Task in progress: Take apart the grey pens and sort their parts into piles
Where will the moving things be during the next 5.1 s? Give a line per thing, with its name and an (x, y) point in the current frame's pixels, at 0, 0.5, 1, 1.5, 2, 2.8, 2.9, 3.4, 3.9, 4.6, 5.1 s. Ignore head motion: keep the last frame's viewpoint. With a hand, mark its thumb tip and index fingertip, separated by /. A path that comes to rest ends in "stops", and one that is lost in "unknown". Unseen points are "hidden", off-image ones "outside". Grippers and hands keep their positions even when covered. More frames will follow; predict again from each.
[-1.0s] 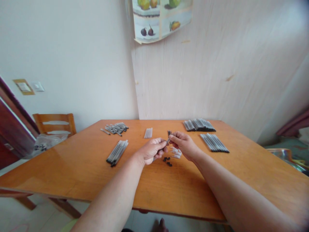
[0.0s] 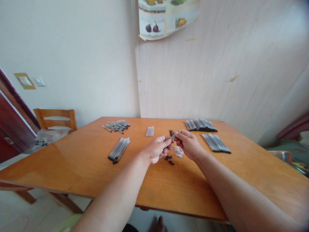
grey translucent pen barrel: (166, 146) (164, 148) (158, 142) (158, 142) (158, 139) (158, 133) stops
clear pen cap: (173, 137) (178, 138) (182, 140) (178, 144) hidden hidden hidden hidden hidden hidden hidden
small black pen end piece: hidden hidden (154, 155) (158, 154) (163, 149) (167, 142) stops
left hand: (173, 140)/(171, 144) (170, 142)/(170, 146) (161, 136)/(162, 137) (158, 136)/(159, 135) (156, 133)/(156, 132) (162, 134)/(161, 137) stops
right hand: (176, 133)/(177, 138) (196, 124)/(198, 127) (182, 140)/(182, 140) (181, 144)/(180, 146) (175, 142)/(176, 146) (168, 144)/(170, 149) stops

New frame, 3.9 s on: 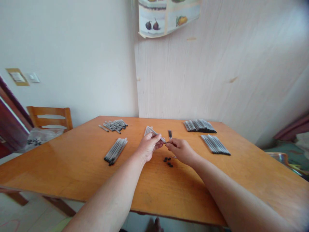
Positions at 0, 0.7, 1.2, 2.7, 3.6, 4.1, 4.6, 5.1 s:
grey translucent pen barrel: (157, 135) (158, 136) (157, 136) (152, 136) (136, 131) (136, 131) (140, 132) (143, 131)
small black pen end piece: (166, 143) (167, 144) (166, 143) (168, 150) hidden hidden hidden hidden
thin black ink refill: hidden hidden hidden hidden (161, 137) (175, 132) stops
left hand: (162, 135)/(159, 137) (162, 135)/(159, 138) (162, 135)/(159, 138) (156, 134)/(156, 137) (141, 130)/(142, 132) (140, 138)/(137, 134) (140, 138)/(140, 139) (142, 134)/(141, 136)
right hand: (167, 145)/(169, 149) (167, 145)/(169, 147) (167, 146)/(169, 148) (171, 151)/(170, 154) (176, 143)/(175, 145) (184, 139)/(184, 141) stops

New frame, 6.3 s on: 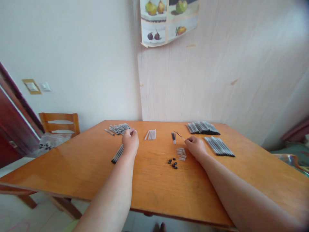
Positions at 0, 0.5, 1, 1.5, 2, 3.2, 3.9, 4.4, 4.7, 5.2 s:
grey translucent pen barrel: hidden hidden hidden hidden hidden (145, 144) (146, 145) (149, 147) (157, 145) (165, 146)
clear pen cap: hidden hidden hidden hidden hidden hidden hidden (152, 145) (161, 142) (172, 144)
right hand: (187, 142)/(187, 143) (185, 142)/(186, 144) (179, 141)/(181, 143) (176, 143)/(178, 144) (186, 142)/(187, 146) (183, 143)/(183, 146) (184, 142)/(184, 145) (184, 141)/(184, 144) (178, 141)/(178, 145) (173, 142)/(173, 148)

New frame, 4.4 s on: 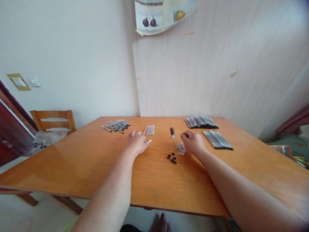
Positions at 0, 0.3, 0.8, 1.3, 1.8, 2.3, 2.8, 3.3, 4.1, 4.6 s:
grey translucent pen barrel: (148, 142) (155, 140) (163, 142) (165, 141) (165, 141) (161, 141) (157, 146) (157, 144) (160, 132) (162, 129)
clear pen cap: (150, 141) (159, 138) (171, 139) (171, 139) (172, 138) (176, 135) (183, 137) (182, 141) hidden hidden
small black pen end piece: hidden hidden hidden hidden hidden hidden (150, 159) (155, 157) (167, 142) (171, 137)
left hand: (148, 143)/(146, 145) (156, 141)/(155, 141) (168, 142)/(168, 141) (171, 142)/(171, 147) (171, 141)/(171, 146) (169, 144)/(169, 141) (164, 138)/(164, 140) (161, 134)/(161, 134) (157, 125)/(155, 124) (167, 130)/(165, 131)
right hand: (183, 136)/(183, 139) (177, 136)/(177, 140) (171, 137)/(172, 143) (170, 138)/(171, 144) (171, 137)/(171, 143) (178, 133)/(178, 138) (184, 138)/(184, 138) (184, 140)/(183, 143) (168, 143)/(169, 147) (172, 139)/(173, 144)

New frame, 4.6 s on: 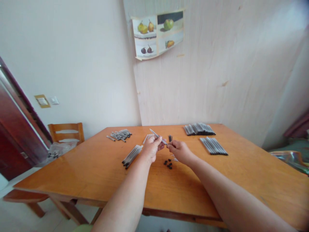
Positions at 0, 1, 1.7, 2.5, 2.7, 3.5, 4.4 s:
grey translucent pen barrel: (158, 137) (157, 138) (157, 140) (158, 141) (158, 141) (153, 141) (155, 142)
small black pen end piece: (167, 144) (166, 145) (166, 146) (166, 147) (166, 147) (167, 155) hidden
left hand: (163, 137)/(161, 139) (162, 138)/(159, 141) (162, 138)/(160, 142) (162, 138)/(160, 142) (162, 138)/(160, 142) (157, 137)/(157, 140) (159, 138)/(159, 142)
right hand: (168, 146)/(169, 150) (166, 147)/(168, 150) (166, 149)/(168, 150) (167, 148)/(168, 151) (166, 148)/(168, 150) (169, 158)/(169, 158) (168, 151)/(169, 153)

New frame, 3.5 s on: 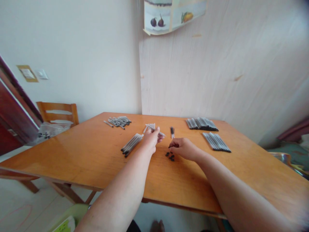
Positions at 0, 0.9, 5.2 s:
left hand: (160, 127)/(159, 130) (162, 128)/(161, 132) (136, 123)/(139, 124)
right hand: (172, 149)/(171, 150) (171, 143)/(171, 145) (156, 130)/(157, 130)

